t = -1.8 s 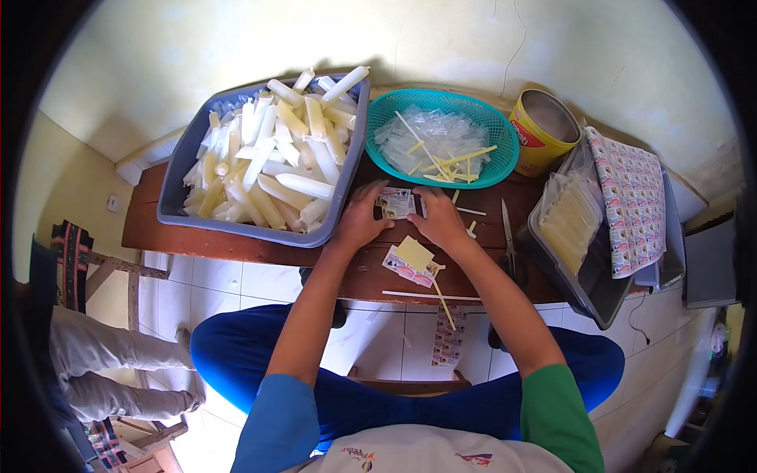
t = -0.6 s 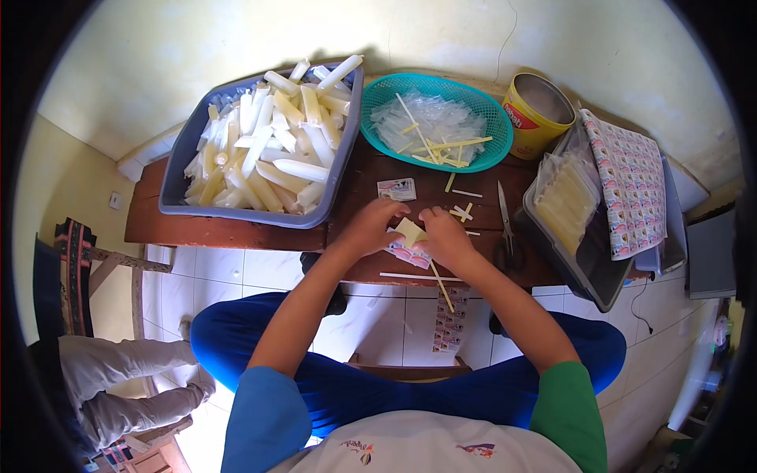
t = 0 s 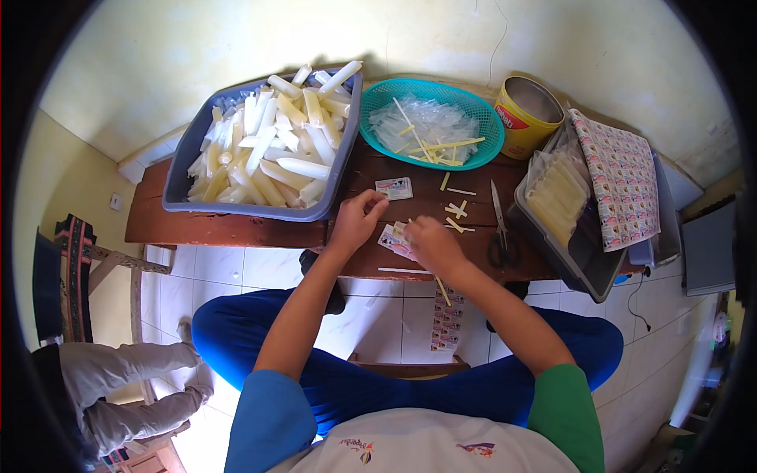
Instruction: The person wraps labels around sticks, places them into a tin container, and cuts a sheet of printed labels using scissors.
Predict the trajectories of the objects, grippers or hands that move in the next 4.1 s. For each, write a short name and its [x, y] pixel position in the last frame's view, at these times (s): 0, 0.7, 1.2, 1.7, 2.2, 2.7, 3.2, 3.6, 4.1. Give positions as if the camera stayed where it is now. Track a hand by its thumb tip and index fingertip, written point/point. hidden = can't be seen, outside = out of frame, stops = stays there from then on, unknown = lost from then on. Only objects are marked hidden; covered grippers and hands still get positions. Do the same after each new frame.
printed label with yellow backing: [401, 229] [402, 235] [396, 189] [393, 186] [393, 186] [393, 186] [393, 186] hidden hidden
printed label with yellow backing: [392, 240] [392, 240] [392, 240] [396, 236] [394, 237] [403, 231] [411, 206] [394, 185] [392, 185]
left hand: [386, 204]/[382, 201] [390, 242]/[392, 221] [386, 196]/[375, 202] [387, 244]/[384, 226] [388, 248]/[379, 236] [392, 237]/[378, 231] [402, 214]/[401, 212] [385, 190]/[378, 176] [385, 206]/[381, 164]
right hand: [413, 243]/[412, 233] [417, 245]/[415, 225] [404, 187]/[406, 178] [403, 238]/[413, 221] [397, 248]/[396, 227] [404, 222]/[406, 215] [424, 204]/[423, 205] [411, 186]/[410, 189] [405, 199]/[402, 166]

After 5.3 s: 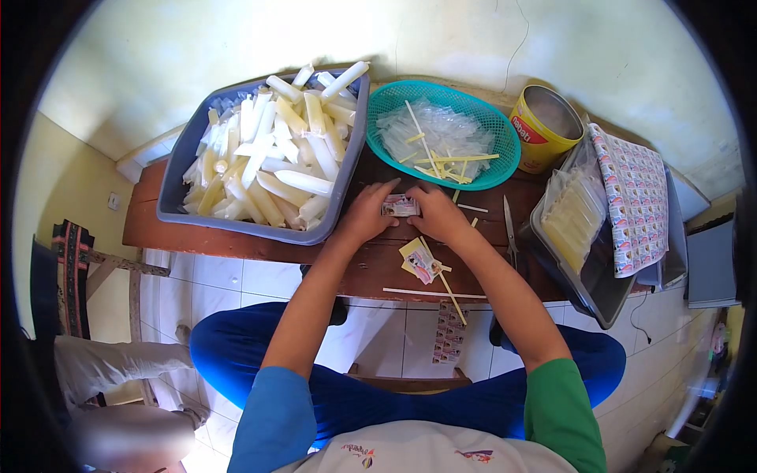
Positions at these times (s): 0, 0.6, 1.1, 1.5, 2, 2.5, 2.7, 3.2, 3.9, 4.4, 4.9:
printed label with yellow backing: [421, 265] [421, 265] [418, 253] [421, 253] [439, 242] [406, 213] [409, 202] [401, 206] stops
pair of yellow-backed labels: [412, 253] [412, 253] [412, 253] [412, 253] [412, 253] [412, 253] [412, 253] [412, 253] [424, 260] [424, 264] [416, 268]
left hand: [392, 221]/[397, 180] [393, 220]/[396, 182] [411, 261]/[419, 235] [412, 265]/[417, 240] [425, 252]/[423, 231] [404, 214]/[399, 203] [396, 212]/[383, 184] [391, 221]/[391, 185] [411, 260]/[407, 236] [411, 275]/[417, 243] [409, 276]/[413, 245]
right hand: [413, 219]/[411, 201] [416, 216]/[412, 204] [425, 269]/[431, 241] [430, 258]/[434, 244] [441, 247]/[441, 237] [420, 212]/[421, 213] [421, 200]/[421, 203] [413, 219]/[416, 190] [430, 253]/[434, 227] [431, 266]/[432, 244] [424, 271]/[421, 246]

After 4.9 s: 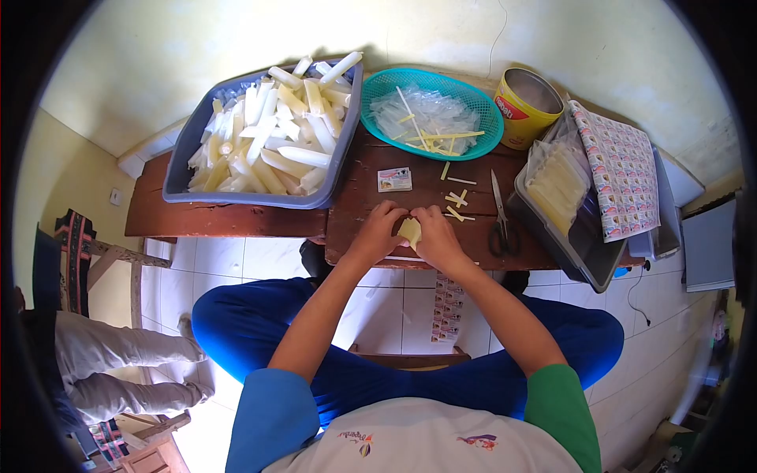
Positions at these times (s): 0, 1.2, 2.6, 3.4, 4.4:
pair of yellow-backed labels: [409, 231] [411, 236] [410, 204] [398, 185] [395, 182]
left hand: [404, 243]/[406, 214] [406, 245]/[404, 223] [410, 207]/[399, 184] [390, 181]/[384, 174] [387, 192]/[393, 161]
right hand: [417, 238]/[414, 214] [420, 229]/[412, 213] [432, 202]/[428, 186] [413, 186]/[413, 186] [404, 192]/[400, 174]

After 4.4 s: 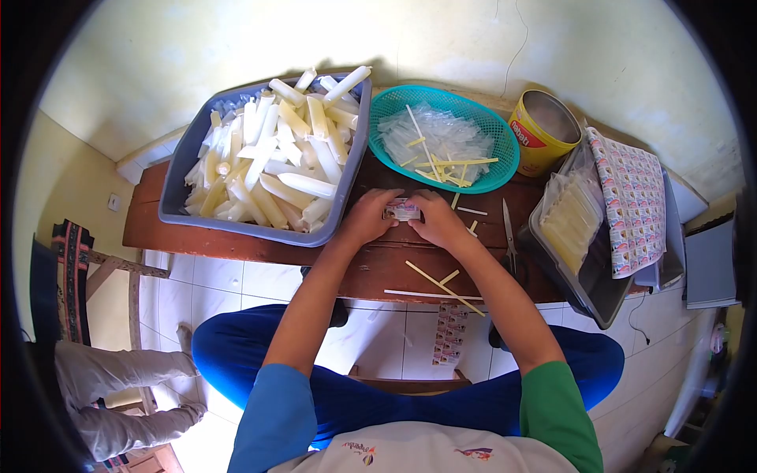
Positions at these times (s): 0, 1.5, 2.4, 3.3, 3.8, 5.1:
yellow tin can: [544, 131] [544, 131] [551, 127] [502, 209] [474, 260] [473, 251]
stack of cut printed labels: [402, 209] [384, 209] stops
left hand: [394, 223]/[402, 190] [492, 214]/[488, 198] [539, 124]/[529, 115] [474, 245]/[450, 191] [446, 301]/[424, 251] [376, 215]/[372, 182]
right hand: [412, 223]/[409, 204] [500, 214]/[504, 209] [564, 152]/[569, 145] [523, 282]/[532, 271] [497, 325]/[502, 320] [395, 209]/[400, 186]

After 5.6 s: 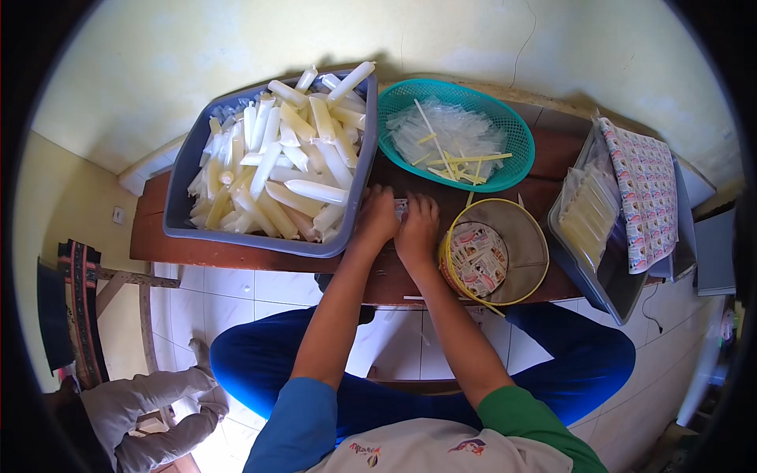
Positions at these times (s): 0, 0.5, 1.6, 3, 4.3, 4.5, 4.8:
stack of cut printed labels: [401, 209] [402, 219] [391, 245] [479, 219] [479, 227] [479, 227] hidden
left hand: [389, 213]/[390, 194] [391, 225]/[393, 207] [383, 252]/[384, 239] [480, 230]/[496, 213] [478, 229]/[491, 218] [478, 228]/[491, 217] [488, 223]/[493, 209]
right hand: [401, 215]/[410, 192] [407, 225]/[411, 202] [401, 251]/[400, 239] [484, 244]/[482, 240] [497, 268]/[491, 262] [490, 265]/[486, 258] [498, 264]/[494, 251]

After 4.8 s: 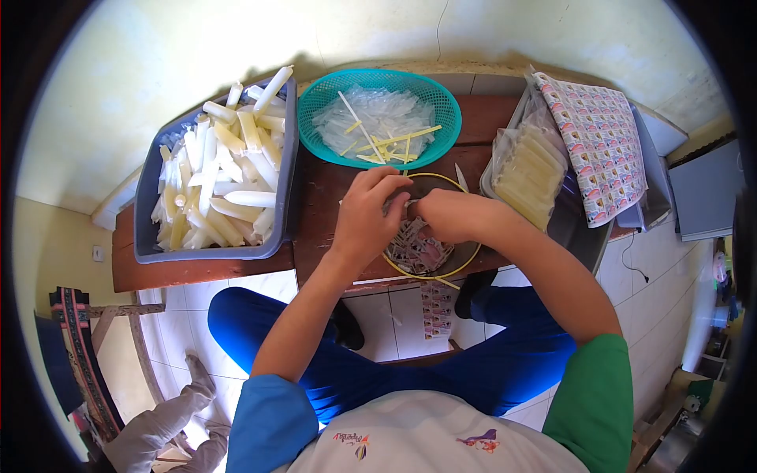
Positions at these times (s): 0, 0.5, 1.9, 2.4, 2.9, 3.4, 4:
yellow tin can: [429, 229] [428, 231] [483, 69] [486, 91] stops
left hand: [404, 200]/[406, 185] [401, 285]/[406, 271] [461, 73]/[467, 63] [465, 97]/[472, 88] [418, 227]/[421, 216] [397, 291]/[401, 267] [393, 289]/[397, 286]
right hand: [428, 238]/[425, 226] [454, 284]/[450, 276] [505, 87]/[499, 78] [511, 107]/[504, 99] [439, 222]/[440, 210] [421, 287]/[412, 262] [423, 288]/[420, 284]

